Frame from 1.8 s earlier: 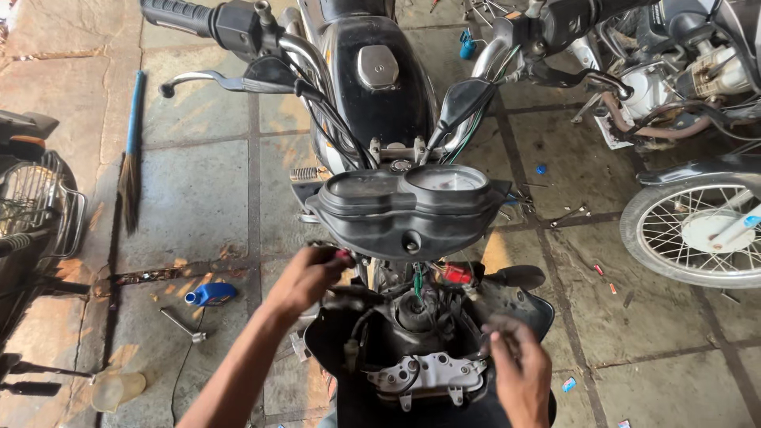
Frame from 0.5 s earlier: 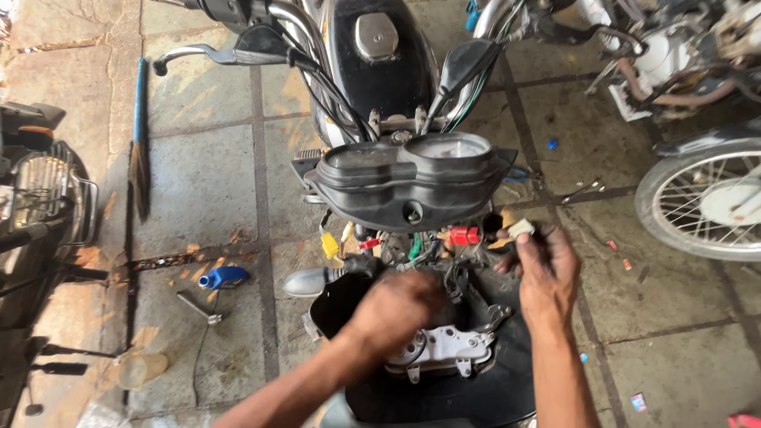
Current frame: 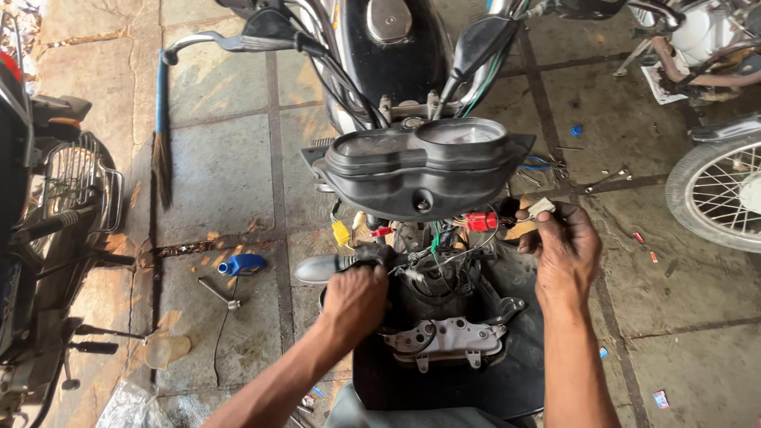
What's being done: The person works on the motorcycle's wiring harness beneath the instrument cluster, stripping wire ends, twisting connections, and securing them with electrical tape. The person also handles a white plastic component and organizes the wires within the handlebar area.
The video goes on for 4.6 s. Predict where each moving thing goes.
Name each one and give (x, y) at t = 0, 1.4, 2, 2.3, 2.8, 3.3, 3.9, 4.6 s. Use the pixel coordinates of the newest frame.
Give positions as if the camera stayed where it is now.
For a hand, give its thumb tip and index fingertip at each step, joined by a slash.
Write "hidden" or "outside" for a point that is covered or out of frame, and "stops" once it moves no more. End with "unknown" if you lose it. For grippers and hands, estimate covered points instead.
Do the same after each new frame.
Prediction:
white plastic wire connector: (541, 208) (533, 219) (526, 218) (527, 222) (529, 223) (530, 222) (493, 250) (482, 234)
wiring harness with red connector: (479, 221) (479, 221) (479, 221) (479, 221) (479, 221) (476, 229) (469, 245) (475, 231)
left hand: (388, 297)/(376, 279) (487, 294)/(486, 283) (455, 324)/(473, 321) (419, 308)/(435, 300) (423, 204)/(434, 191) (427, 197)/(436, 192) (420, 205)/(424, 217) (432, 220)/(441, 228)
right hand: (539, 210)/(540, 204) (534, 223)/(535, 218) (528, 222)/(524, 220) (529, 227)/(527, 224) (534, 226)/(528, 230) (534, 225)/(529, 227) (501, 257)/(499, 246) (491, 239)/(496, 235)

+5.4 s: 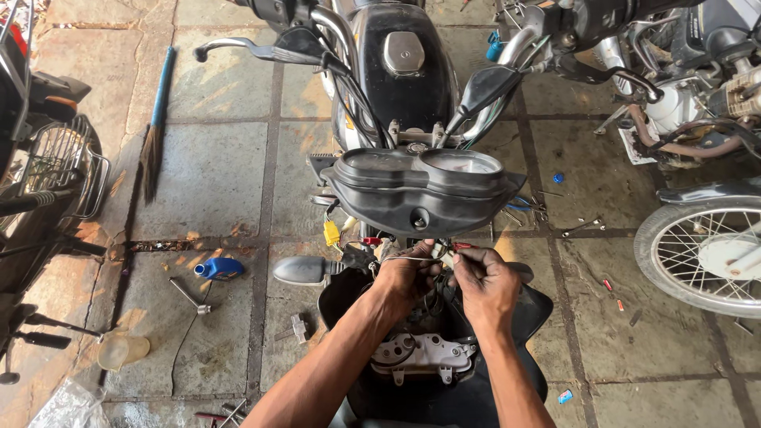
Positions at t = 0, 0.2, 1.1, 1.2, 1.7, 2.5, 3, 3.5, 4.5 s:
right hand: (454, 259)/(457, 254) (454, 256)/(456, 254) (448, 260)/(451, 258) (448, 260)/(452, 256) (444, 269)/(449, 260) (451, 275)/(455, 256) (447, 275)/(458, 261) stops

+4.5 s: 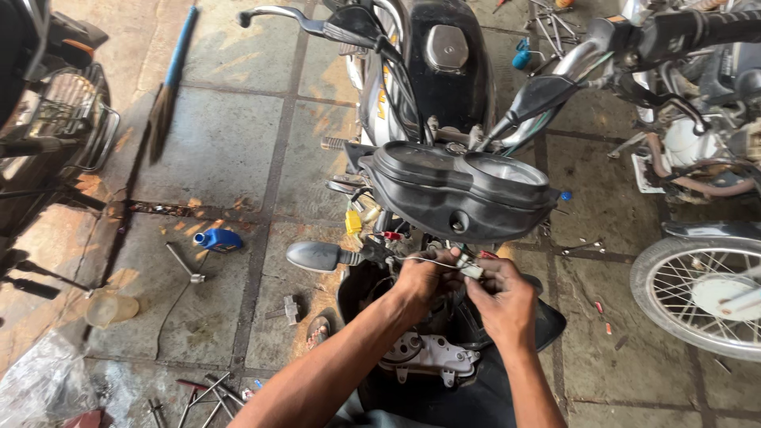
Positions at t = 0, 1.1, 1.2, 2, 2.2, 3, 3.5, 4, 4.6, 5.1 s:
white plastic wire connector: (472, 271) (465, 270) (464, 269) (468, 271) (468, 271) (463, 269) (453, 262) (455, 261) (452, 268) (452, 268)
left hand: (457, 248)/(457, 258) (455, 249)/(455, 261) (454, 250)/(454, 262) (456, 251)/(455, 263) (458, 251)/(456, 264) (454, 247)/(445, 265) (441, 243)/(438, 259) (440, 247)/(445, 263) (398, 308)/(381, 268) (412, 280)/(404, 255)
right hand: (467, 280)/(475, 263) (463, 280)/(463, 275) (462, 281)/(462, 276) (474, 289)/(472, 290) (474, 280)/(483, 285) (462, 276)/(454, 254) (445, 261)/(455, 237) (453, 258)/(455, 246) (460, 329)/(462, 313) (458, 339)/(463, 318)

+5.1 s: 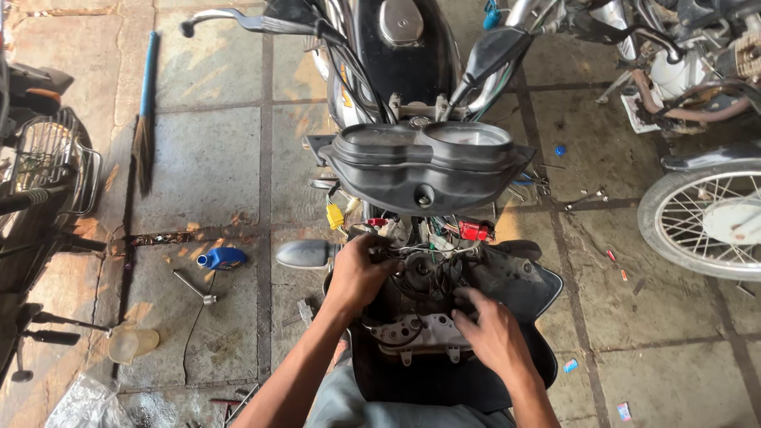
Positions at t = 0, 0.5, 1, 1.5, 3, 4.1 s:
left hand: (399, 263)/(388, 239) (395, 254)/(392, 246) (391, 252)/(390, 243) (442, 332)/(456, 322) (421, 268)/(436, 245) (420, 267)/(432, 258)
right hand: (457, 313)/(460, 291) (452, 290)/(456, 271) (475, 268)/(470, 261) (485, 270)/(487, 256) (550, 343)/(543, 330) (543, 348)/(540, 329)

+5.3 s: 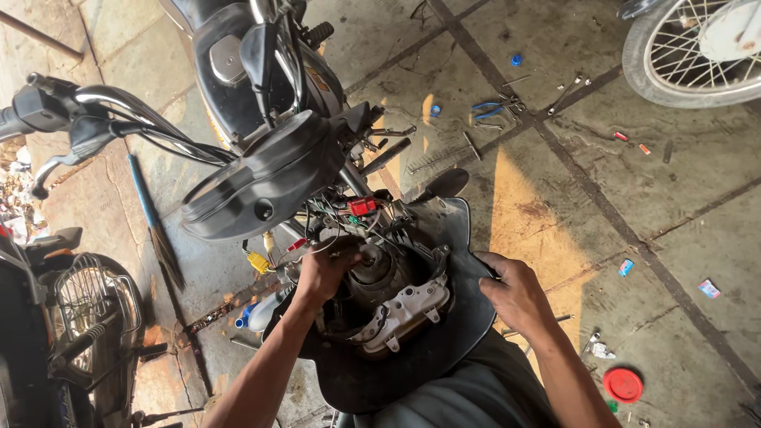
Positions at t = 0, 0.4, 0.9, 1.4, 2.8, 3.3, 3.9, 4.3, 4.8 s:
black headlight cowl: (392, 303) (387, 304) (386, 305) (385, 305) (382, 299) (366, 299) stops
wiring harness with red connector: (363, 206) (363, 206) (363, 206) (363, 206) (363, 206) (363, 206) (343, 228) (364, 219) (335, 221)
left hand: (358, 251)/(358, 237) (352, 255)/(371, 244) (355, 258)/(365, 249) (354, 268)/(371, 248) (350, 268)/(364, 260) (342, 243)/(336, 237) (305, 238)/(310, 234) (297, 222)/(310, 220) (295, 237)/(310, 228)
right hand: (481, 281)/(479, 252) (482, 283)/(477, 255) (484, 287)/(479, 259) (480, 287)/(475, 256) (466, 267)/(463, 248) (348, 168)/(355, 163) (347, 210)/(325, 199) (321, 200)/(336, 195) (337, 201)/(339, 221)

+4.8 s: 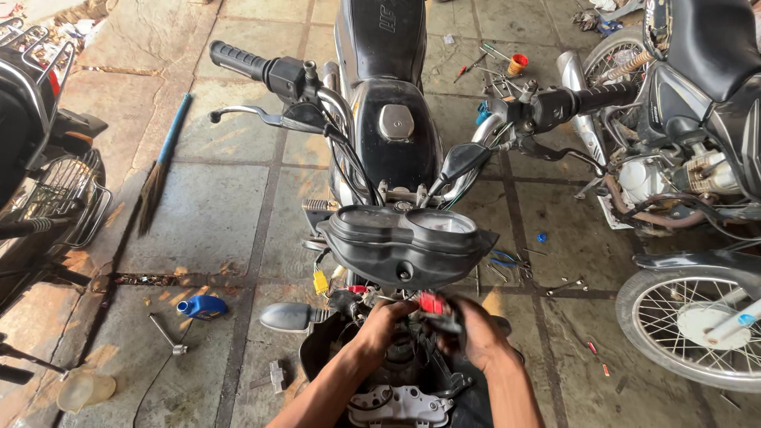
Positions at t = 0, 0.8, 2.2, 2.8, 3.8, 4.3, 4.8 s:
wiring harness with red connector: (430, 303) (433, 313) (407, 319) (383, 304) (420, 321) (410, 325) hidden
left hand: (413, 303)/(419, 299) (418, 334)/(420, 322) (398, 351)/(390, 343) (370, 329)/(374, 341) (407, 308)/(399, 303) (398, 312)/(388, 303) (395, 313)/(379, 298)
right hand: (452, 292)/(437, 306) (445, 323)/(434, 301) (423, 305)/(405, 298) (396, 335)/(394, 302) (421, 339)/(431, 300) (397, 327)/(405, 308) (410, 345)/(413, 309)

